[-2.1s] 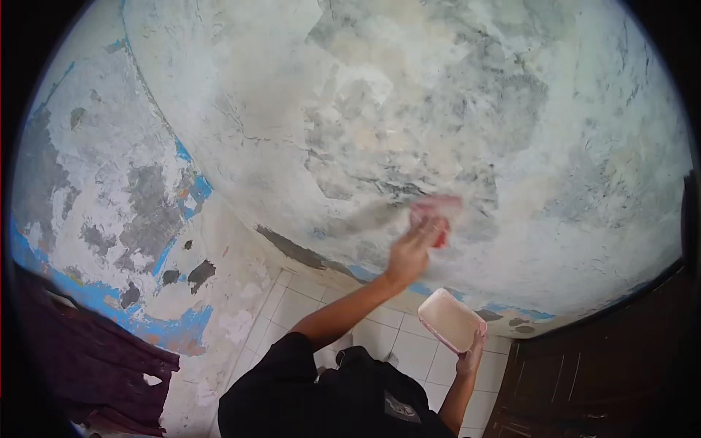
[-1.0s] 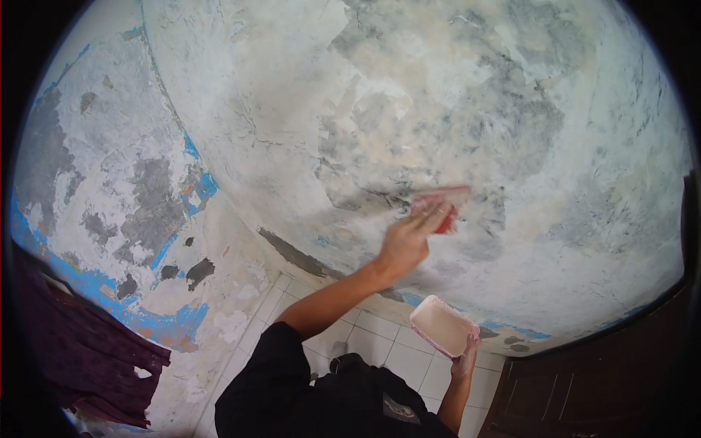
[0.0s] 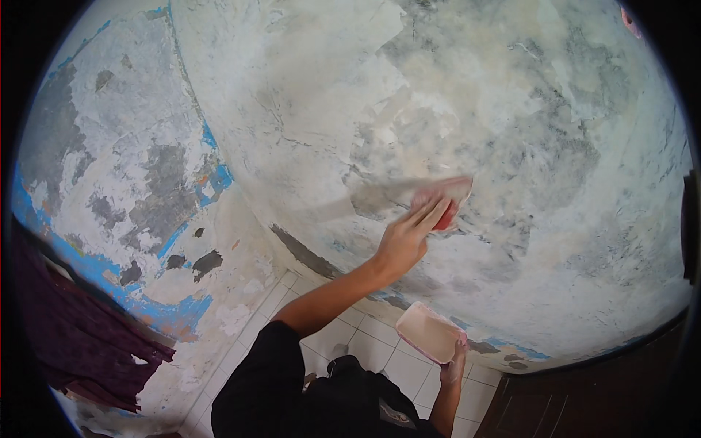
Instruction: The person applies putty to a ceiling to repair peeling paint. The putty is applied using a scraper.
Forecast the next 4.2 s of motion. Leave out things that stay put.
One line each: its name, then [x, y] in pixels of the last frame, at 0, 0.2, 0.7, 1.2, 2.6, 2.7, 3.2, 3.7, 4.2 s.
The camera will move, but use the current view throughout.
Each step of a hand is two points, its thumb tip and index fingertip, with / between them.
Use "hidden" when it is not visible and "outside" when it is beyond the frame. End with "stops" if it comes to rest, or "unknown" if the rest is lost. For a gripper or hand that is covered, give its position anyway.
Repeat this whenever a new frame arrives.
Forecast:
red plastic putty scraper: [442, 200] [405, 269] [364, 289] [350, 275] [351, 278] [348, 292] [345, 295] [347, 267] [341, 247]
pink rectangular putty tub: [430, 333] [424, 331] [373, 308] [347, 288] [346, 284] [347, 286] [345, 283] [355, 282] [360, 282]
left hand: [421, 228]/[440, 198] [398, 273]/[410, 262] [353, 297]/[365, 290] [338, 279]/[350, 273] [342, 286]/[355, 280] [338, 292]/[351, 289] [329, 290]/[345, 292] [330, 263]/[341, 260] [329, 247]/[338, 242]
right hand: [460, 340]/[459, 333] [456, 338]/[453, 331] [403, 304]/[398, 297] [379, 288]/[375, 281] [380, 289]/[373, 280] [384, 292]/[374, 284] [382, 288]/[378, 281] [389, 291]/[385, 282] [390, 288]/[390, 279]

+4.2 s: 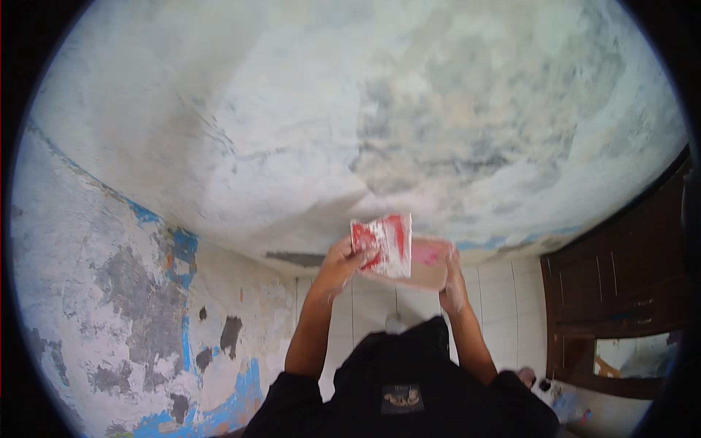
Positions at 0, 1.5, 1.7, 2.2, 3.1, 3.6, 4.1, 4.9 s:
red plastic putty scraper: [383, 244] outside [371, 6] [378, 108] [394, 114] [310, 1] [391, 99] outside
pink rectangular putty tub: [414, 264] [433, 266] [448, 268] [452, 256] [439, 261] [434, 273] [439, 270] [446, 278]
left hand: [372, 253]/[376, 241] [394, 25]/outside [373, 65]/[405, 2] [366, 153]/[386, 106] [392, 155]/[412, 115] [302, 51]/outside [383, 135]/[410, 93] [251, 48]/outside
right hand: [451, 253]/[440, 243] [470, 260]/[462, 253] [485, 261]/[476, 254] [490, 245]/[480, 239] [473, 246]/[465, 242] [468, 257]/[459, 252] [474, 254]/[464, 249] [481, 265]/[473, 259]

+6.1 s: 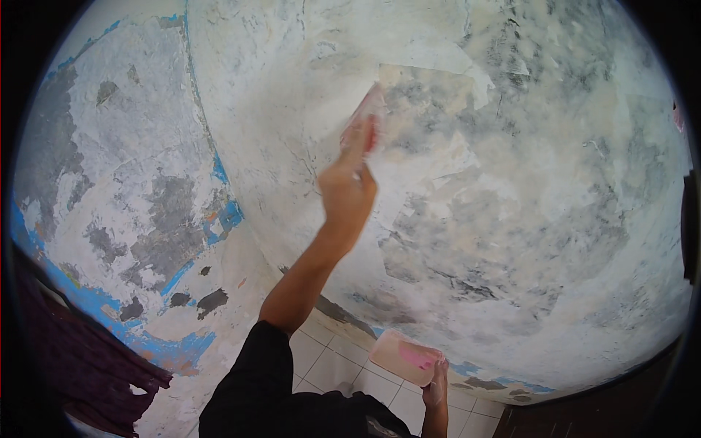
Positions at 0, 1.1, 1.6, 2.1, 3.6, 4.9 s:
red plastic putty scraper: [366, 119] [405, 331] [403, 349] [412, 331] [402, 326] [375, 220]
pink rectangular putty tub: [405, 358] [403, 346] [410, 342] [410, 340] [398, 333] [377, 295]
left hand: [361, 167]/[364, 127] [385, 339]/[398, 330] [390, 354]/[403, 349] [398, 342]/[412, 333] [390, 330]/[404, 328] [355, 221]/[368, 215]
right hand: [439, 361]/[436, 353] [442, 349]/[431, 338] [448, 354]/[434, 341] [448, 353]/[435, 339] [438, 327]/[426, 319] [421, 298]/[409, 291]

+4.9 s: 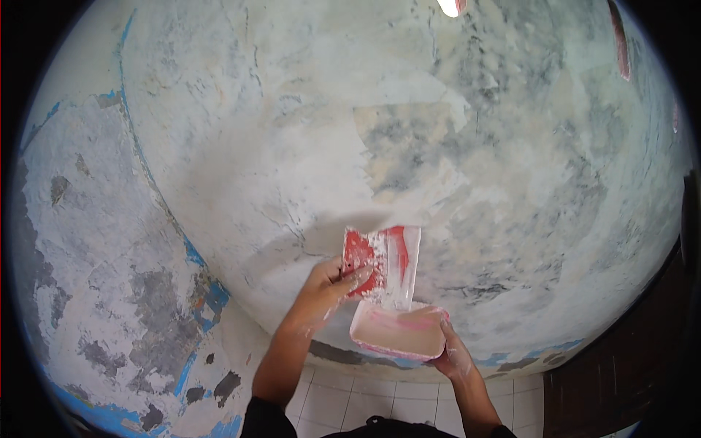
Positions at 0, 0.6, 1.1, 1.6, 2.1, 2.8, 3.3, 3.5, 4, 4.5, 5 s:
red plastic putty scraper: [382, 264] [390, 156] [392, 45] outside [396, 50] [426, 48] [408, 44] outside [377, 40] [346, 3] [402, 123]
pink rectangular putty tub: [399, 330] [395, 354] [395, 353] [396, 357] [392, 356] [396, 360] [397, 360] [397, 365] [396, 366] stops
left hand: [365, 272]/[373, 261] outside [373, 64]/[416, 43] outside [390, 79]/[413, 48] [385, 43]/[436, 26] [379, 70]/[445, 33] outside [365, 79]/[393, 39] [331, 40]/outside [376, 156]/[419, 126]
right hand: [442, 317]/[425, 315] [441, 352]/[412, 344] [434, 353]/[414, 346] [435, 356]/[414, 350] [432, 357]/[410, 349] [433, 362]/[413, 352] [431, 360]/[416, 355] [434, 365]/[412, 360] [433, 366]/[414, 359] stops

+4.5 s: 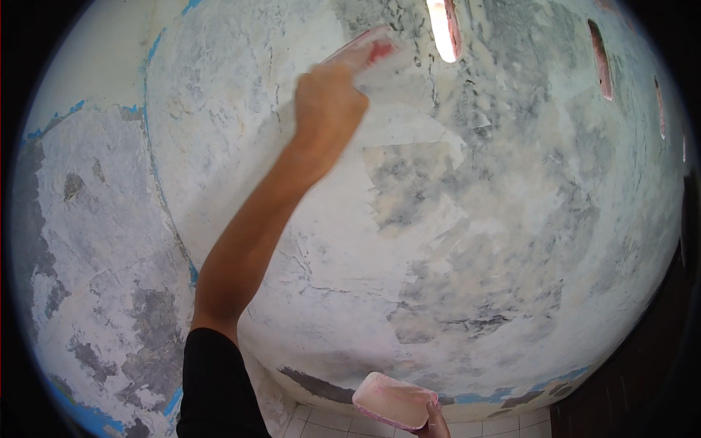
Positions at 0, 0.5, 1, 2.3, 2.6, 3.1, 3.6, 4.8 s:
red plastic putty scraper: [364, 53] [409, 163] [425, 157] [445, 209] [368, 131] [436, 182] [412, 158] [510, 215]
pink rectangular putty tub: [395, 401] [394, 403] [395, 403] [415, 405] [426, 401] [443, 405] [451, 413] [462, 407]
left hand: [350, 85]/[388, 46] [385, 194]/[424, 165] [401, 187]/[437, 154] [424, 240]/[455, 213] [370, 172]/[385, 126] [422, 224]/[449, 187] [412, 195]/[413, 150] [481, 245]/[505, 207]
right hand: [432, 399]/[416, 394] [432, 402]/[418, 394] [432, 402]/[420, 396] [449, 403]/[445, 396] [460, 400]/[454, 394] [477, 398]/[468, 392] [487, 403]/[471, 399] [499, 397]/[479, 394]

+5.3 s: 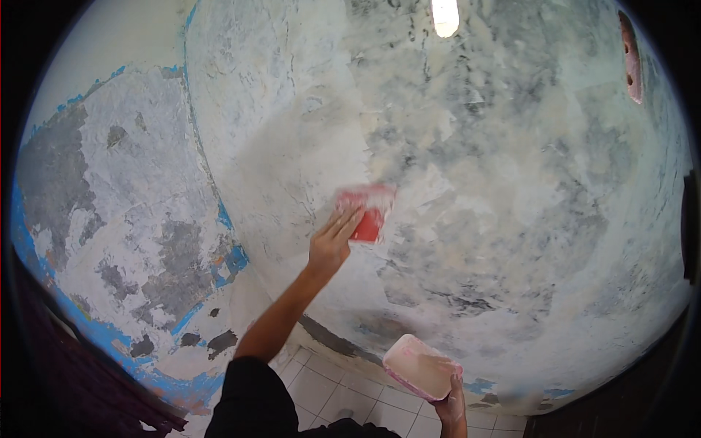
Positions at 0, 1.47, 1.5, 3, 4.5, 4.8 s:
red plastic putty scraper: [366, 212] [336, 355] [336, 355] [333, 355] [337, 333] [335, 343]
pink rectangular putty tub: [422, 368] [335, 355] [335, 355] [332, 354] [338, 345] [345, 344]
left hand: [344, 229]/[359, 211] [322, 352]/[333, 351] [320, 353]/[332, 352] [323, 362]/[335, 358] [323, 339]/[338, 334] [320, 350]/[338, 343]
right hand: [455, 373]/[444, 361] [370, 356]/[364, 351] [370, 357]/[365, 352] [366, 353]/[362, 347] [374, 346]/[369, 340] [377, 353]/[375, 346]

